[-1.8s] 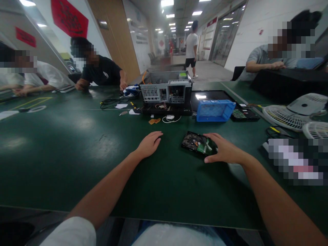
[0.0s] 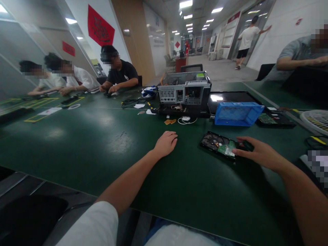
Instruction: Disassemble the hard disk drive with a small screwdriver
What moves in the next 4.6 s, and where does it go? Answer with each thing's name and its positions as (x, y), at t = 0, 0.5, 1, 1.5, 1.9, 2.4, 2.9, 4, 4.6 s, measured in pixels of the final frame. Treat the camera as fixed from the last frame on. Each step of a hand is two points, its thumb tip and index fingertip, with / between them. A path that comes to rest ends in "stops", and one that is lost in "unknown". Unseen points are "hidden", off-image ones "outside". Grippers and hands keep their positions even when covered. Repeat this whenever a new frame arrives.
black hard disk drive with green circuit board: (219, 146) (219, 146) (219, 146) (219, 146) (219, 146) (219, 146) (218, 148) (224, 150) (225, 150)
left hand: (177, 139)/(179, 136) (132, 125)/(122, 125) unknown
right hand: (236, 149)/(237, 139) (237, 142)/(239, 139) (238, 141)/(239, 139) (240, 141)/(240, 139) (241, 142)/(241, 138) (241, 142)/(240, 138) (233, 146)/(234, 142) (239, 144)/(239, 142) (239, 144)/(240, 142)

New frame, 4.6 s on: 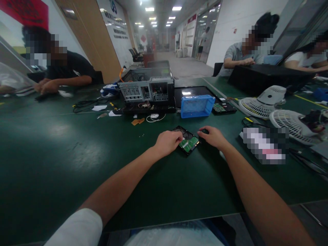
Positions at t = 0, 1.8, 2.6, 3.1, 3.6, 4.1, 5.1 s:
small dark-handled screwdriver: (204, 132) (204, 132) (207, 133) (190, 132) (174, 123) stops
left hand: (179, 140)/(181, 140) (191, 143)/(192, 140) unknown
right hand: (199, 132)/(199, 131) (199, 132)/(200, 131) (203, 128)/(204, 126) (195, 135)/(193, 127) (190, 134)/(191, 130) (186, 139)/(188, 131) (185, 139)/(187, 132)

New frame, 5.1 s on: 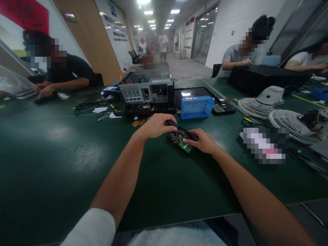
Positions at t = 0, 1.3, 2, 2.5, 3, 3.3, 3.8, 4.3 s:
small dark-handled screwdriver: (174, 125) (179, 122) (180, 123) (178, 119) (177, 120) (178, 120) (177, 120) (179, 123)
left hand: (176, 129)/(177, 125) (183, 123)/(188, 118) (186, 125)/(188, 118) (180, 120)/(184, 114) (182, 120)/(186, 116) (182, 120)/(186, 116) (182, 120)/(183, 117) (185, 121)/(186, 118)
right hand: (186, 140)/(187, 132) (187, 141)/(186, 140) (185, 158)/(183, 142) (185, 148)/(184, 136) (190, 139)/(190, 129) (194, 134)/(195, 130) (197, 131)/(195, 133) (195, 134)/(194, 133)

